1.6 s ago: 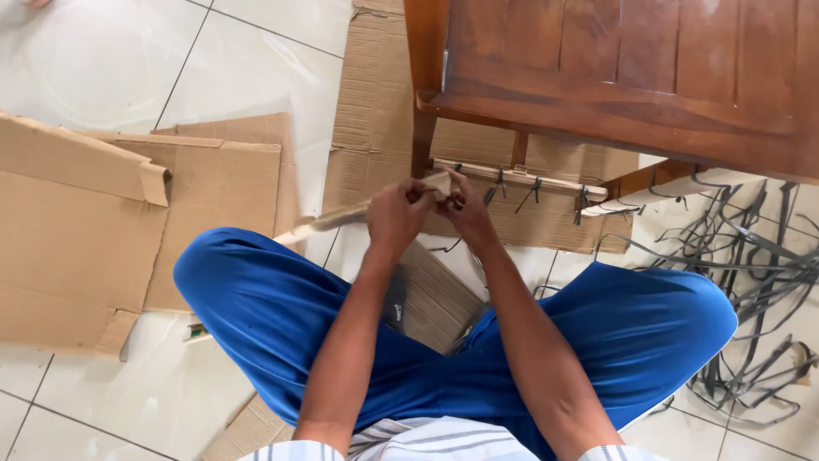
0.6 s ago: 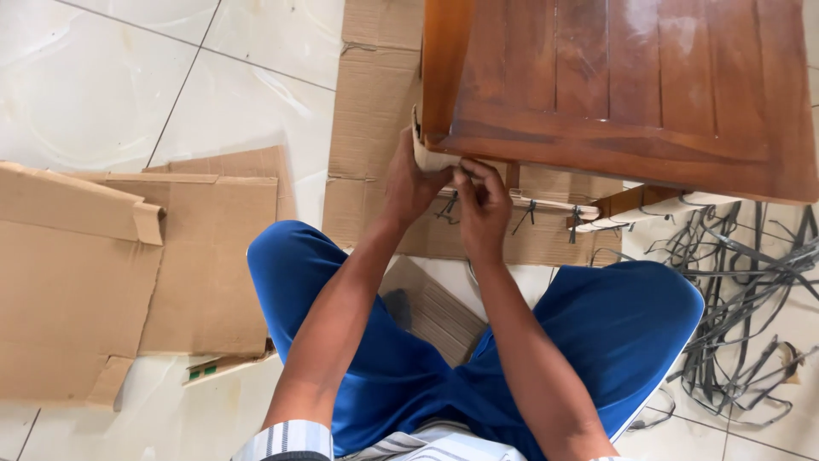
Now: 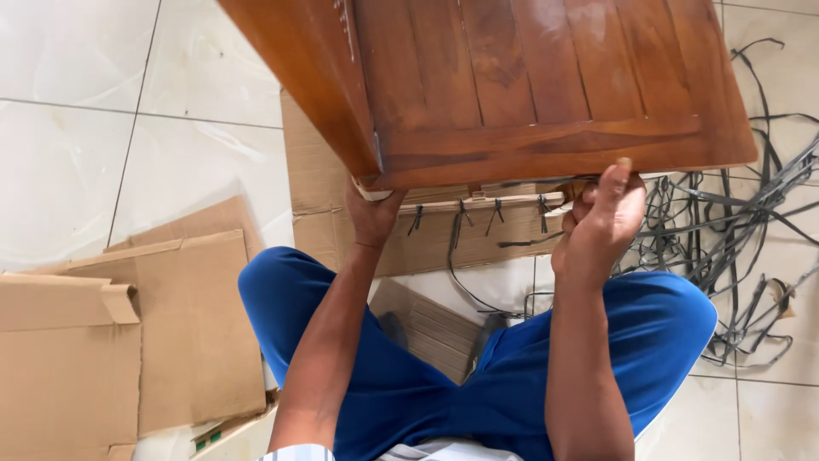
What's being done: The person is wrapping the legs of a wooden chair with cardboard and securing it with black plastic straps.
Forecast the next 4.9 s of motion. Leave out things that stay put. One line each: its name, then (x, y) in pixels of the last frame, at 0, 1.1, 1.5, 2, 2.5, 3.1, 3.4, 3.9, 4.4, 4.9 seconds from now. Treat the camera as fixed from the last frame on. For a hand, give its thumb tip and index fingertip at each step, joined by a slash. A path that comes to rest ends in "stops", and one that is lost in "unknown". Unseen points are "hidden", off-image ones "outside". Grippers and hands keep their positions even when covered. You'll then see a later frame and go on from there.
wooden chair: (518, 96) (473, 114) (480, 102) stops
folded cardboard strip: (371, 192) (432, 237) (437, 224) (450, 224) (454, 232) (450, 231) (452, 230) (462, 231) (459, 218) (454, 222)
black plastic strap: (535, 239) (606, 202) (543, 184) hidden hidden (440, 203) (447, 206) (441, 230) (452, 217) (460, 229)
left hand: (408, 183)/(378, 161) (470, 237)/(449, 205) (472, 220)/(454, 189) (474, 225)/(462, 182) (455, 231)/(453, 168) (432, 203)/(430, 199) (431, 196)/(436, 199) (438, 221)/(442, 219) (451, 238)/(451, 236) (455, 236)/(457, 237)
right hand: (639, 169)/(614, 176) (683, 103)/(690, 119) (571, 181)/(570, 174) (473, 231)/(471, 204) (451, 222)/(466, 204) (454, 218)/(464, 200) (454, 216)/(467, 197) (457, 215)/(498, 205) (466, 220)/(481, 210) (469, 241)/(467, 233)

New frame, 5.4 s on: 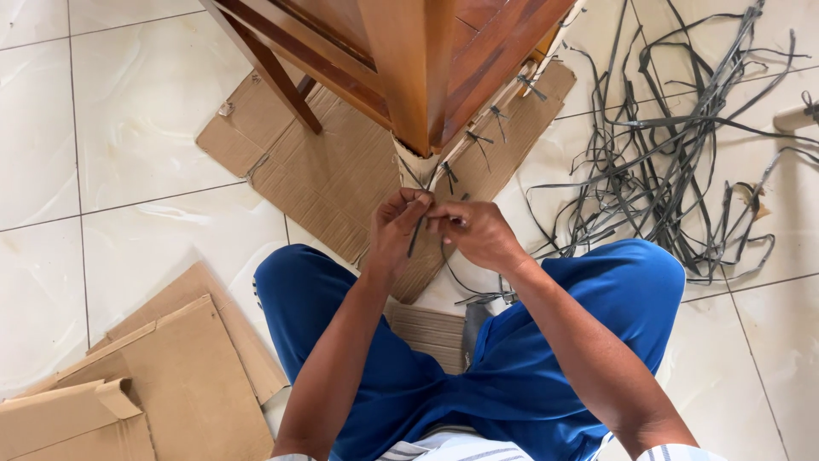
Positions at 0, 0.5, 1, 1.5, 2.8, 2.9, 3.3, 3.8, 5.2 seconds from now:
black plastic strap: (422, 195) (428, 191) (427, 184) (423, 187) (421, 176) (421, 177) (424, 179) (428, 171) (432, 167)
left hand: (423, 198)/(429, 201) (428, 200)/(430, 198) (417, 203)/(422, 193) (417, 197)/(417, 200) (416, 195)/(415, 176) (416, 196)/(416, 181) (414, 199)/(412, 196) (415, 187)/(411, 188) (395, 166)/(402, 171)
right hand: (440, 225)/(428, 217) (426, 187)/(428, 184) (432, 188)/(432, 186) (437, 197)/(428, 188) (435, 193)/(427, 184) (438, 195)/(425, 185) (443, 178)/(446, 171) (453, 157)/(457, 155) (451, 164)/(454, 162)

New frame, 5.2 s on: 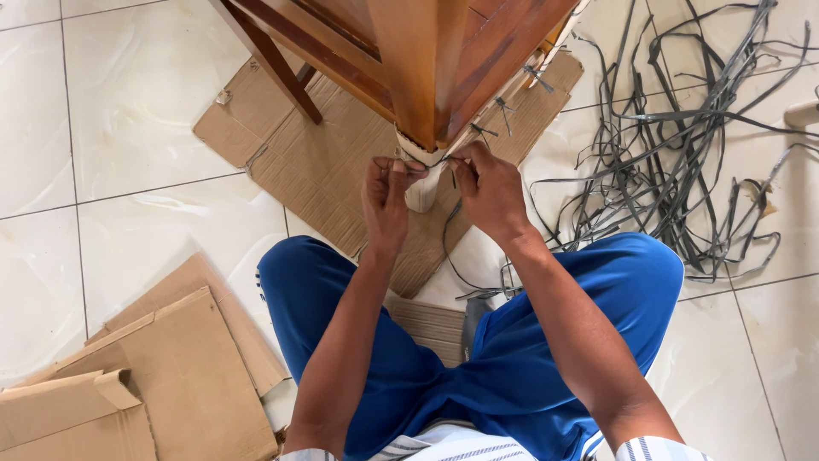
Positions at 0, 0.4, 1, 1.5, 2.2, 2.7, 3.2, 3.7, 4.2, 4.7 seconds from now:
black plastic strap: (435, 164) (437, 161) (425, 169) (425, 178) (432, 182) (446, 167) (435, 167) (432, 168) stops
left hand: (398, 163)/(405, 167) (397, 163)/(406, 167) (421, 180)/(418, 180) (405, 176)/(418, 170) (421, 177)/(422, 166) (425, 181)/(424, 171) (420, 178)/(421, 169) (420, 174)/(419, 165) (422, 176)/(422, 169) (414, 167)/(413, 165)
right hand: (455, 162)/(458, 159) (455, 160)/(457, 160) (439, 187)/(427, 172) (432, 183)/(430, 173) (440, 183)/(436, 172) (440, 177)/(450, 170) (433, 183)/(432, 167) (435, 185)/(436, 173) (434, 188)/(427, 177) (435, 188)/(435, 183)

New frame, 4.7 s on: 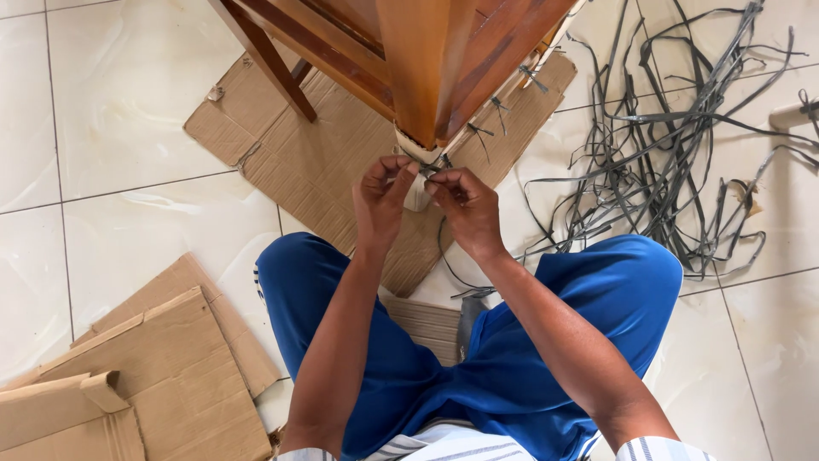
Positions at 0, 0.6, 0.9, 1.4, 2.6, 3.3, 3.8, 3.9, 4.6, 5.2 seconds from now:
black plastic strap: (442, 254) (442, 254) (442, 254) (441, 251) (455, 242) (410, 257) (405, 272) stops
black plastic strap: hidden hidden hidden hidden hidden (490, 241) (490, 239) (490, 235) (467, 216) (480, 172)
left hand: (412, 166)/(410, 164) (409, 162)/(409, 161) (412, 165)/(410, 161) (430, 173)/(409, 165) (432, 214)/(434, 206) (437, 235)/(435, 226) (441, 235)/(438, 226) (442, 232)/(441, 225) (462, 210)/(462, 209) (395, 179)/(401, 182)
right hand: (433, 187)/(433, 182) (430, 198)/(433, 193) (428, 200)/(433, 195) (446, 217)/(450, 215) (467, 247)/(474, 250) (491, 259)/(493, 241) (499, 240)/(497, 239) (503, 226)/(494, 228) (483, 225)/(481, 228) (520, 172)/(522, 176)

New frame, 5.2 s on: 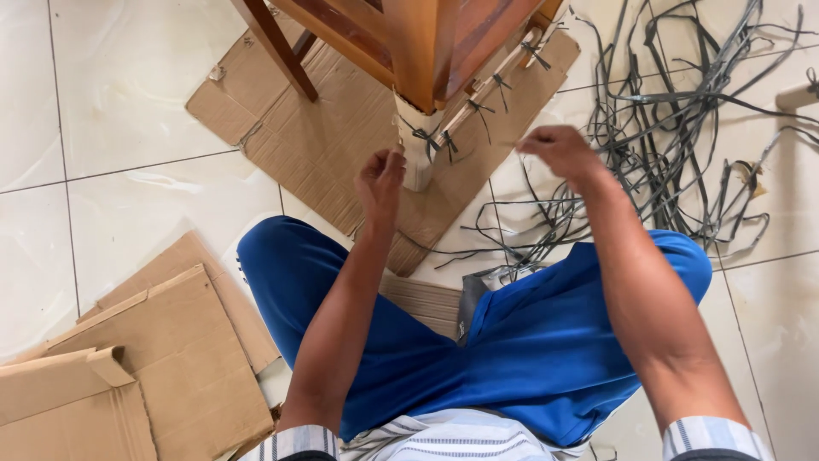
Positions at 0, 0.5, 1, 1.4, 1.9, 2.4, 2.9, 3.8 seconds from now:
black plastic strap: (480, 146) (458, 161) (393, 139) (394, 153) (409, 165) (411, 173) (425, 178) (411, 179)
left hand: (395, 151)/(401, 154) (387, 142)/(389, 107) (386, 138)/(386, 131) (388, 158)/(387, 161) (409, 176)/(411, 179) (419, 180)/(422, 185) (425, 188)/(426, 190) (412, 194)/(409, 193)
right hand: (520, 146)/(522, 151) (448, 118)/(448, 122) (445, 139)/(434, 130) (448, 146)/(447, 157) (434, 180)/(438, 185) (420, 209)/(415, 201) (423, 179)/(425, 174) (420, 181)/(416, 173)

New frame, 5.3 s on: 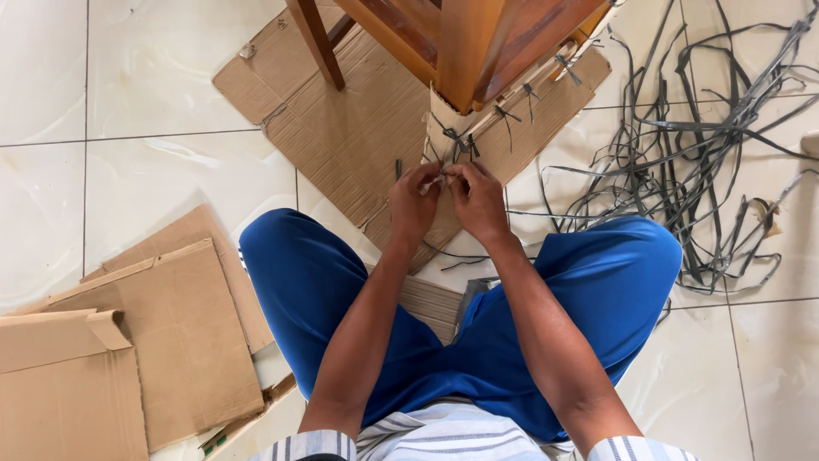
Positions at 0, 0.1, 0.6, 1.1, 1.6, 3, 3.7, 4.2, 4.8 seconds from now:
black plastic strap: (442, 173) (443, 173) (443, 162) stops
left hand: (439, 182)/(437, 164) (439, 180)/(436, 168) (426, 171)/(425, 163) (418, 162)/(417, 160) (417, 166)/(425, 156) (423, 167)/(432, 154) (434, 155)/(434, 155) (435, 157)/(435, 159) (435, 159)/(435, 162)
right hand: (450, 177)/(448, 171) (450, 178)/(448, 171) (464, 163)/(469, 160) (466, 154)/(477, 152) (471, 152)/(478, 150) (447, 165)/(444, 154) (446, 166)/(447, 157) (448, 160)/(453, 157) (449, 163)/(457, 159)

